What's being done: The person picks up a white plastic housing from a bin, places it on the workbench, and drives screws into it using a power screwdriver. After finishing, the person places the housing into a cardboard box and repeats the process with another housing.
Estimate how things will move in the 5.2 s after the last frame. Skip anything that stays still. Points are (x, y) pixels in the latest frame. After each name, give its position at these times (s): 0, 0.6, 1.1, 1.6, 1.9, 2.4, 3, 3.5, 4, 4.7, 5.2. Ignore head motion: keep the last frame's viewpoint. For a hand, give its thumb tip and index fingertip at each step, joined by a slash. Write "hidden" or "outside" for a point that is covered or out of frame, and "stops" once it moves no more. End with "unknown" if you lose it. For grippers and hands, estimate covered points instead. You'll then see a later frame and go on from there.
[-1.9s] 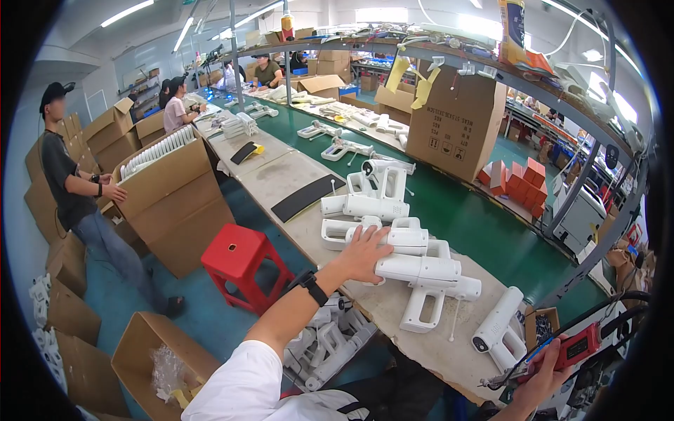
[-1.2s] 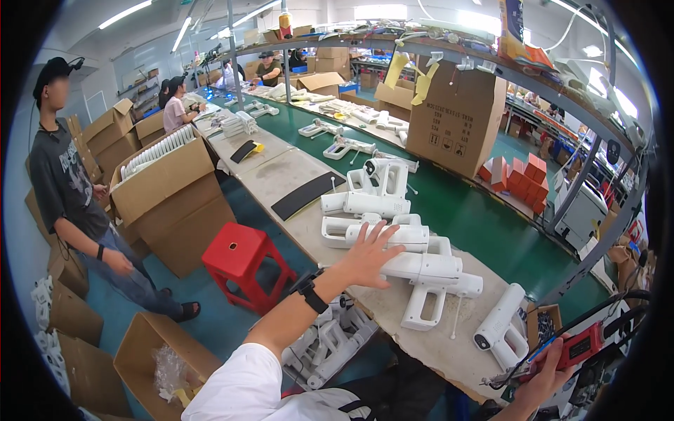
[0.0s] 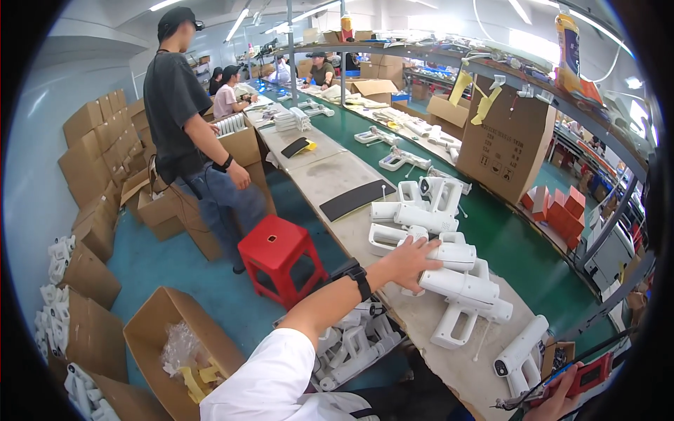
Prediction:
red power screwdriver: (579, 379) (580, 379) (577, 378) (580, 378) (578, 379) (580, 376) (576, 356) (572, 307) stops
pair of white plastic housings: (455, 273) (455, 273) (457, 271) (463, 274) (462, 271) (457, 276) (461, 252) (437, 251) (446, 305) (456, 333) (449, 335)
left hand: (418, 288)/(440, 264) (416, 291)/(445, 266) (413, 289)/(438, 263) (416, 286)/(440, 266) (417, 286)/(444, 265) (414, 285)/(438, 268) (412, 278)/(423, 255) (375, 315)/(382, 269) (380, 355)/(402, 310) (359, 344)/(396, 313) (352, 335)/(395, 311)
right hand: (574, 363)/(576, 362) (574, 364)/(577, 361) (570, 369)/(575, 363) (567, 366)/(570, 365) (569, 368)/(571, 363) (570, 365)/(573, 361) (568, 347)/(575, 338) (532, 357)/(562, 344) (425, 374)/(451, 344) (471, 376)/(473, 353) (487, 391)/(480, 357)

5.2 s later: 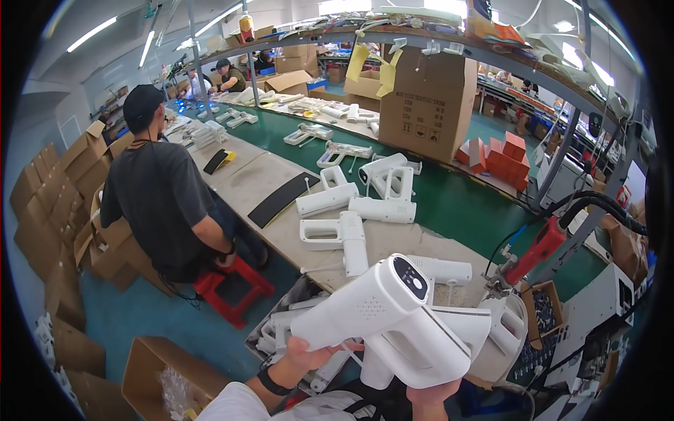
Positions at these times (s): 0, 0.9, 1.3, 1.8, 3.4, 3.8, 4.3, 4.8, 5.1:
red power screwdriver: (537, 250) (537, 250) (537, 250) (537, 250) (537, 250) (537, 250) (537, 250) (542, 252) (556, 279)
pair of white plastic housings: (395, 324) (426, 341) (472, 381) outside (352, 381) (305, 334) (329, 334) stops
left hand: (302, 343)/(340, 307) (288, 349)/(324, 313) (342, 371)/(365, 360) outside (300, 398)/(323, 373) (278, 343)/(287, 335) (302, 340)/(300, 332) (371, 311)/(373, 295) (411, 298)/(396, 261)
right hand: (467, 361)/(448, 328) (438, 390)/(445, 357) (427, 416)/(482, 389) outside (359, 414)/(386, 377) (322, 338)/(333, 329) (351, 376)/(355, 357) (519, 257)/(556, 242) (547, 264)/(550, 262)

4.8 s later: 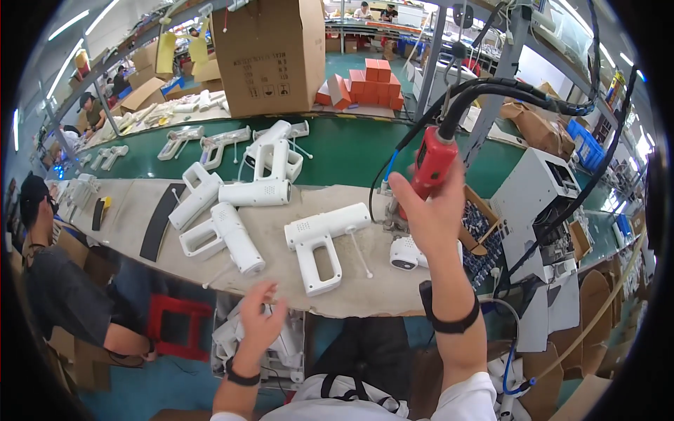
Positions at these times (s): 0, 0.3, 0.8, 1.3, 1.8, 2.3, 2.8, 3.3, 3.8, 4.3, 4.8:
red power screwdriver: (430, 168) (463, 192) (513, 238) (491, 231) (508, 244) (567, 260) (563, 260) (573, 258) (585, 268) (565, 258) (485, 198)
white plastic housing: (322, 237) (320, 237) (241, 347) (228, 327) (238, 321) hidden hidden hidden hidden hidden hidden
white plastic housing: (413, 254) (413, 254) (413, 254) (413, 254) (413, 254) (415, 233) (347, 231) (332, 247) (350, 253) (326, 248) (355, 258)
small red-handled screwdriver: hidden hidden hidden hidden hidden hidden (424, 260) (424, 260) (467, 257) stops
left hand: (279, 299)/(271, 282) (315, 264)/(281, 235) (221, 373)/(193, 325) (223, 342)/(207, 340) (214, 322)/(208, 316) (429, 272)/(439, 250) (333, 269)/(342, 260) (382, 268)/(393, 260) (449, 264)/(455, 254) (348, 238)/(332, 218) (375, 278)/(366, 256)
right hand: (403, 184)/(446, 151) (443, 179)/(447, 174) (501, 223)/(495, 211) (477, 217)/(472, 207) (496, 233)/(494, 218) (543, 243)/(542, 232) (528, 248)/(532, 242) (540, 242)/(541, 238) (553, 255)/(554, 251) (531, 247)/(535, 238) (451, 188)/(454, 188)

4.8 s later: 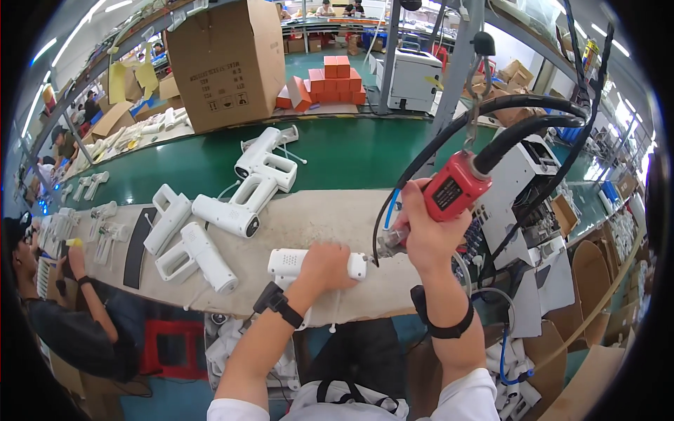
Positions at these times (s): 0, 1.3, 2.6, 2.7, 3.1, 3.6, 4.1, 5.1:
red power screwdriver: (448, 193) (414, 180) (392, 212) (394, 211) (378, 172) (342, 181) (388, 185) (491, 212)
white plastic housing: (314, 269) (309, 264) (305, 271) (305, 271) (327, 272) (331, 271) (332, 261) (337, 262)
white plastic housing: (262, 156) (262, 156) (262, 156) (262, 156) (262, 156) (262, 156) (262, 156) (295, 154)
left hand: (352, 280)/(341, 259) (354, 280)/(342, 261) (336, 283)/(328, 246) (329, 284)/(320, 246) (342, 289)/(317, 260) (345, 292)/(319, 265) (348, 278)/(327, 247) (308, 161)/(305, 173)
right hand: (409, 185)/(413, 184) (374, 175)/(381, 178) (357, 213)/(364, 215) (360, 209)/(366, 211) (335, 173)/(342, 175) (313, 182)/(321, 188) (344, 188)/(352, 190) (448, 207)/(457, 198)

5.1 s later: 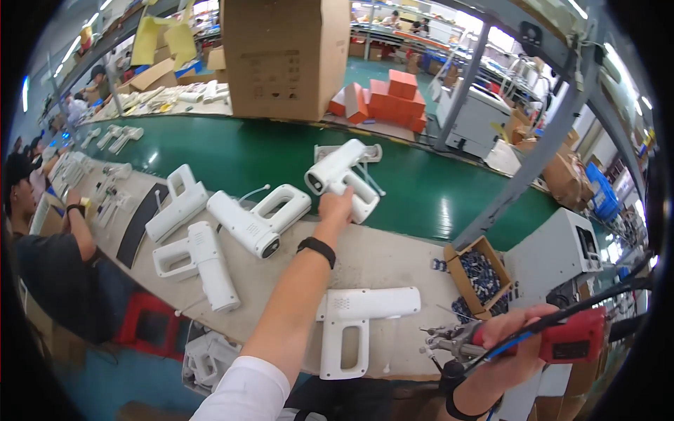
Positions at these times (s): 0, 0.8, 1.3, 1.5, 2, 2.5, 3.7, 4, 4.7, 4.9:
red power screwdriver: (553, 337) (539, 336) (547, 352) (544, 357) (526, 338) (541, 339) (590, 384) (583, 386) (511, 285) (460, 251)
white plastic housing: (359, 315) (359, 315) (359, 315) (359, 315) (359, 315) (359, 315) (381, 322) (382, 321) (386, 319) (386, 315)
white plastic housing: (341, 174) (266, 271) (292, 277) stops
open white housing half-shell: (365, 154) (365, 154) (365, 154) (358, 161) (342, 154) (136, 179) (132, 226) stops
left hand: (354, 186)/(346, 197) (249, 293)/(241, 282) (357, 210)/(343, 193) (349, 196)/(346, 188) (346, 181)/(346, 181) (146, 205)/(147, 206) (352, 350)/(318, 310) (351, 351)/(318, 313) (368, 320)/(341, 279) (373, 325)/(349, 285)
right hand: (516, 319)/(527, 308) (507, 319)/(510, 310) (517, 331)/(525, 319) (523, 345)/(525, 325) (513, 322)/(520, 306) (522, 324)/(524, 310) (567, 366)/(560, 359) (548, 381)/(547, 367) (469, 268)/(471, 267) (417, 238)/(420, 238)

